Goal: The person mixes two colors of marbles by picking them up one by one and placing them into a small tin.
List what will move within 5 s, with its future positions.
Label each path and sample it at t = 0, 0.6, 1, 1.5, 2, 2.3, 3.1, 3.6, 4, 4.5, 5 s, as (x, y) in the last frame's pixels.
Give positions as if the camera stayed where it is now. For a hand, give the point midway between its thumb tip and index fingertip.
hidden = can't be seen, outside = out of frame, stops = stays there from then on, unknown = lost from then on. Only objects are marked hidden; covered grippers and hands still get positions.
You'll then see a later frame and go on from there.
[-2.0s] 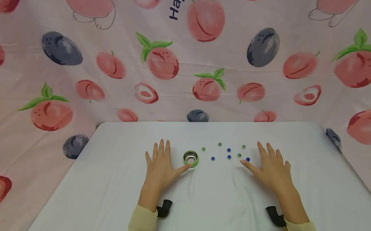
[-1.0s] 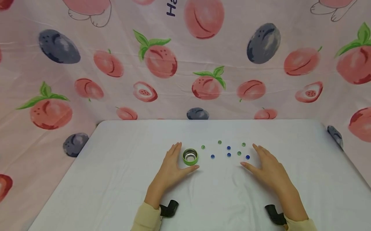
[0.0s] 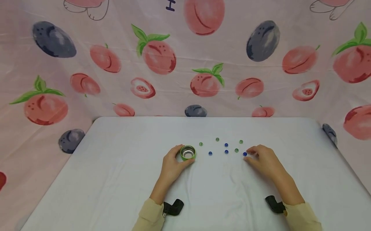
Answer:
blue glass marble: (245, 154) (245, 153) (245, 151) (237, 146) (229, 145) (223, 144) (205, 145) (198, 148) (194, 151) (193, 152) (188, 155)
right hand: (238, 156) (237, 155) (237, 153) (230, 148) (222, 146) (215, 145) (198, 147) (192, 149) (188, 151) (188, 151) (197, 149)

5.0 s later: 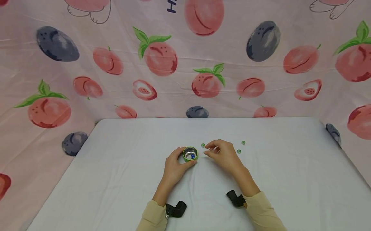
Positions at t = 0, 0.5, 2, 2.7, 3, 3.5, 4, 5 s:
blue glass marble: (212, 155) (212, 155) (211, 151) (200, 149) (197, 150) (195, 151) (193, 157) hidden
right hand: (199, 150) (206, 154) (204, 153) (194, 151) (191, 151) (189, 153) (189, 153) (212, 151)

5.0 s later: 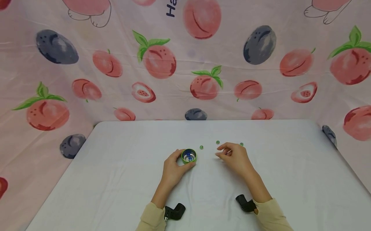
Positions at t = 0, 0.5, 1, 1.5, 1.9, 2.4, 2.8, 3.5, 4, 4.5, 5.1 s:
blue glass marble: (226, 154) (226, 154) (226, 154) (226, 155) (225, 154) (220, 151) (211, 151) (199, 153) (196, 154) hidden hidden
right hand: (211, 152) (219, 155) (220, 155) (219, 156) (219, 156) (213, 152) (204, 152) (192, 154) (189, 154) (188, 154) (199, 152)

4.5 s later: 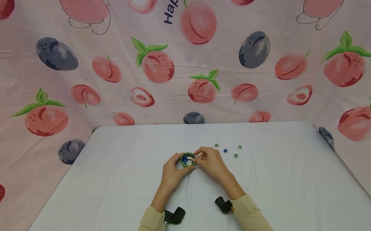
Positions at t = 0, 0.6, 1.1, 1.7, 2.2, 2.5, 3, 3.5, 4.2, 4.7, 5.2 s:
green glass marble: (236, 156) (236, 156) (236, 156) (236, 156) (236, 155) (236, 156) (235, 155) (229, 152) (215, 151) (206, 153) (197, 157)
right hand: (187, 157) (198, 155) (214, 155) (229, 155) (229, 157) (229, 158) (229, 156) (223, 154) (209, 153) (199, 153) (191, 157)

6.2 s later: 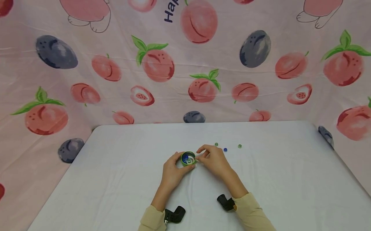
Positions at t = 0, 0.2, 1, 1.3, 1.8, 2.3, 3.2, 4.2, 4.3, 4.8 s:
green glass marble: (239, 146) (239, 146) (239, 146) (239, 146) (239, 146) (240, 146) (240, 146) (228, 148) (225, 148) (209, 151)
right hand: (191, 156) (195, 154) (216, 150) (224, 150) (232, 149) (233, 147) (233, 148) (221, 149) (218, 149) (203, 151)

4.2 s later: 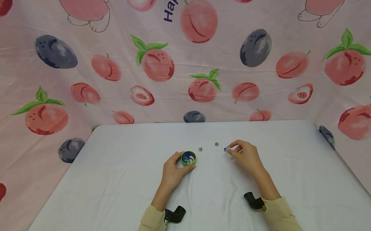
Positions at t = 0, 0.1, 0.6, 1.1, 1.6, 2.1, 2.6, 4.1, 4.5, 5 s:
green glass marble: (228, 148) (225, 148) (209, 151) (198, 153) (195, 156) hidden hidden hidden hidden hidden
blue glass marble: (225, 150) (225, 150) (225, 150) (225, 150) (225, 150) (225, 150) (225, 150) (225, 148) (224, 147) (217, 147)
right hand: (221, 149) (219, 149) (203, 151) (192, 153) (188, 155) (196, 152) (213, 149) (219, 150) (218, 149) (211, 148)

